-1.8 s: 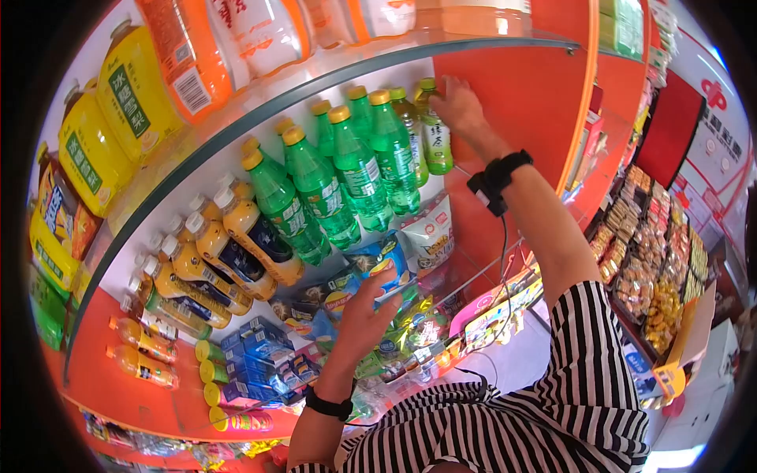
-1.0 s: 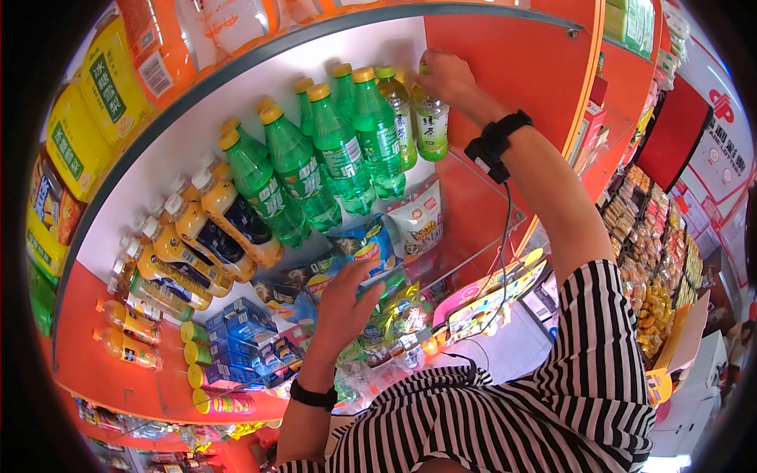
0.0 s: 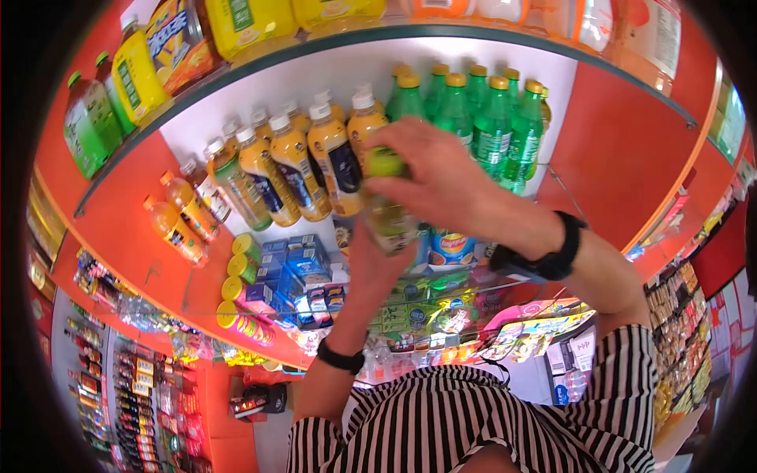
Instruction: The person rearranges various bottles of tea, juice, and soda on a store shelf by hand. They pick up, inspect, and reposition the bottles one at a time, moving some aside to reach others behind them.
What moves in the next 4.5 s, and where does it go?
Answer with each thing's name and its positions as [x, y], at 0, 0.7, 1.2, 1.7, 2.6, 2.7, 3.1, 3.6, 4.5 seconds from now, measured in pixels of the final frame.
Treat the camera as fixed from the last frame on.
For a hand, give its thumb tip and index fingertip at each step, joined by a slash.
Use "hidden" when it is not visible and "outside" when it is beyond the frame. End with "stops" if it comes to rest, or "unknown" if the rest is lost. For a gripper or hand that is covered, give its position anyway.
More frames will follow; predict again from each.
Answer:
green tea bottle with green cap: [389, 207] [266, 203] [281, 199] [284, 194] [289, 193] [288, 195] [289, 197] stops
left hand: [417, 242]/[381, 208] [296, 223]/[268, 205] [306, 230]/[278, 213] [308, 239]/[282, 219] [312, 238]/[284, 219] [311, 238]/[284, 219] [316, 240]/[288, 218] [314, 239]/[290, 218] [313, 243]/[302, 217]
right hand: [376, 181]/[372, 145] [462, 180]/[463, 148] [447, 220]/[447, 197] [437, 252]/[437, 225] [427, 265]/[427, 241] [433, 260]/[432, 239] [429, 264]/[431, 242] [430, 262]/[433, 240] [437, 251]/[433, 235]

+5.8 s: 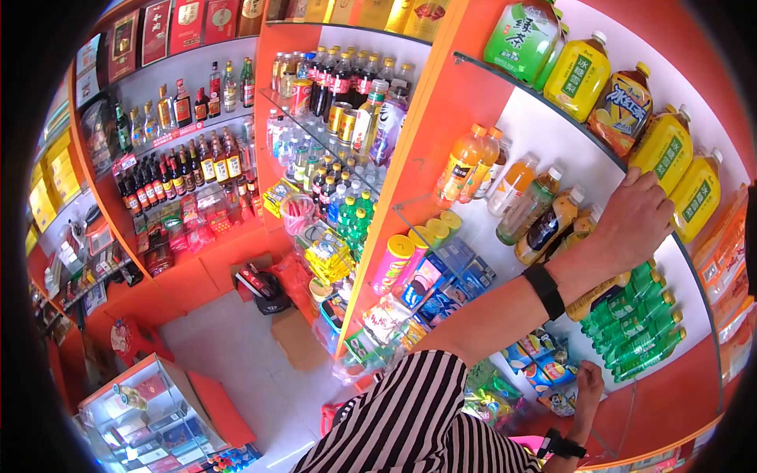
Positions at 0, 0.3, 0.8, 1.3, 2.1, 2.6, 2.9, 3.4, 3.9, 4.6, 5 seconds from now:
green tea bottle with green cap: [576, 236] [576, 236] [576, 236] [576, 236] [566, 263] [564, 259] [562, 272] [679, 188] [701, 185] [692, 181] [715, 198]
left hand: [667, 230]/[663, 217] [664, 231]/[660, 221] [660, 231]/[660, 223] [607, 369]/[608, 357] [543, 292]/[542, 259] [555, 293]/[548, 263] [553, 305]/[548, 274] [685, 283]/[687, 231] [712, 225]/[709, 209] [700, 223]/[696, 177] [724, 266]/[737, 234]
right hand: [580, 373]/[584, 364] [582, 370]/[584, 364] [582, 370]/[584, 364] [582, 372]/[583, 365] [580, 371]/[583, 364] [576, 371]/[581, 367] [579, 372]/[584, 366] [578, 372]/[583, 364] [642, 369]/[646, 359] unknown

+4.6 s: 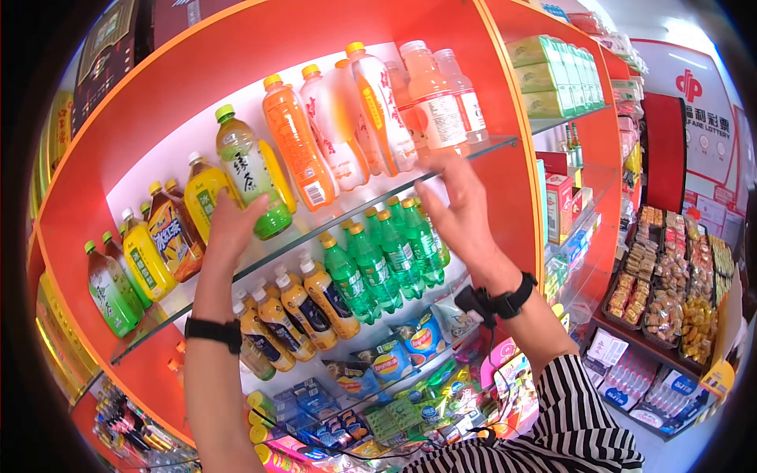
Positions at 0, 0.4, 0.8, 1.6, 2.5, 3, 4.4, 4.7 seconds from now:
pink grapefruit drink bottle with white cap: [434, 104] [431, 101] [426, 99] [513, 180] [448, 281] [450, 258] [455, 283] [431, 291]
left hand: [263, 198]/[234, 181] [284, 194]/[264, 157] [349, 173]/[339, 144] [465, 217]/[447, 178] [459, 294]/[457, 260] [476, 274]/[452, 243] [473, 305]/[441, 269] [448, 308]/[410, 277]
right hand: [420, 189]/[424, 163] [432, 131]/[460, 115] [424, 139]/[459, 124] [487, 216]/[517, 176] [465, 324]/[461, 282] [453, 308]/[477, 259] [452, 328]/[464, 289] [430, 333]/[438, 298]

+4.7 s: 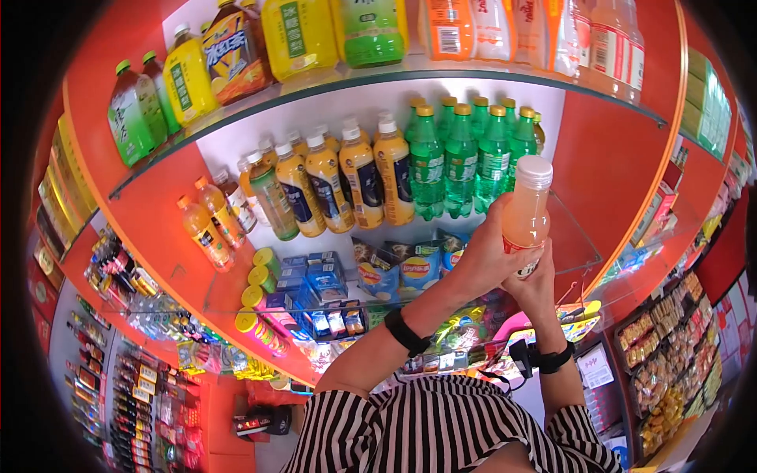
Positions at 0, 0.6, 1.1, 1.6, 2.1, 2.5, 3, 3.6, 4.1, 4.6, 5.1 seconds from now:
pink grapefruit drink bottle with white cap: [526, 220] [501, 215] [471, 224] [331, 232] [286, 244] [294, 241] [299, 243] [293, 246] stops
amber tea bottle with white illustrated label: [238, 202] [238, 202] [238, 202] [238, 202] [238, 202] [238, 202] [238, 202] [242, 202] [246, 203] [238, 197] [222, 173]
left hand: [541, 251]/[512, 193] [493, 252]/[474, 200] [376, 234]/[364, 211] [321, 267]/[319, 248] [290, 281]/[284, 257] [277, 262]/[272, 245] [224, 169]/[219, 157] [231, 156]/[222, 144] [232, 155]/[225, 149] [225, 159]/[224, 147] [214, 146]/[208, 140]
right hand: [500, 266]/[525, 231] [483, 256]/[507, 219] [453, 263]/[471, 221] [330, 285]/[333, 242] [287, 286]/[293, 247] [295, 284]/[298, 244] [296, 289]/[309, 249] [290, 283]/[305, 248] stops

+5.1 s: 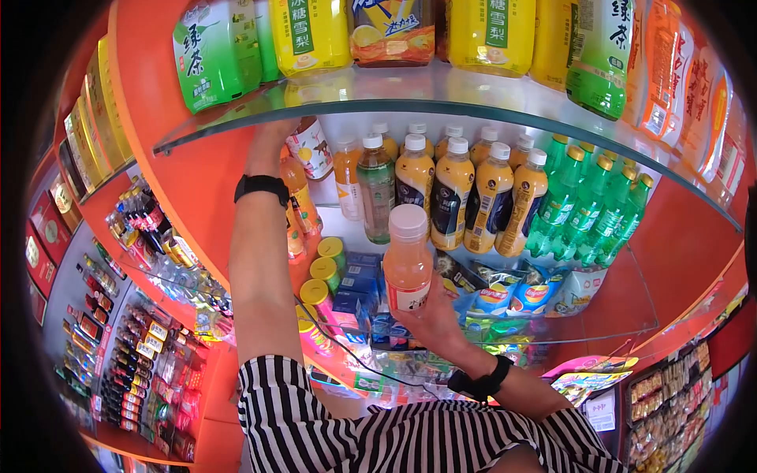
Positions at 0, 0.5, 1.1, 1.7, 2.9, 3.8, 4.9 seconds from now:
amber tea bottle with white illustrated label: [310, 145] [310, 141] [315, 143] [304, 120] [291, 351] [456, 302] [467, 229]
left hand: [308, 111]/[300, 102] [294, 95]/[278, 91] [282, 95]/[265, 94] [255, 109]/[240, 109] [226, 233]/[227, 190] [287, 247]/[331, 156] [518, 309]/[391, 190]
right hand: [394, 308]/[418, 268] [395, 310]/[417, 266] [389, 313]/[415, 268] [392, 311]/[417, 268] [389, 372]/[447, 286] [487, 390]/[429, 295] [443, 319]/[474, 213]

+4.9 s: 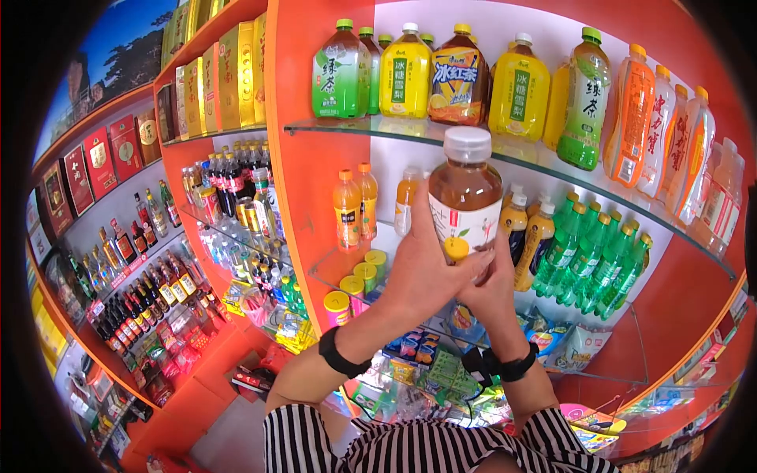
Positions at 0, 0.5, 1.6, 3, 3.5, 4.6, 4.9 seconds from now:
amber tea bottle with white illustrated label: [465, 207] [410, 89] [399, 71] [382, 73] [386, 72] [408, 101] [408, 101]
left hand: [487, 256]/[431, 177] [452, 118]/[399, 75] [419, 84]/[379, 62] [400, 76]/[381, 57] [404, 78]/[382, 45] [397, 213]/[391, 202] [404, 173]/[398, 157]
right hand: [445, 270]/[477, 214] [471, 284]/[506, 222] [479, 304]/[481, 283] [501, 295]/[504, 276] [521, 296]/[527, 273] [459, 326]/[460, 311] [455, 326]/[457, 313]

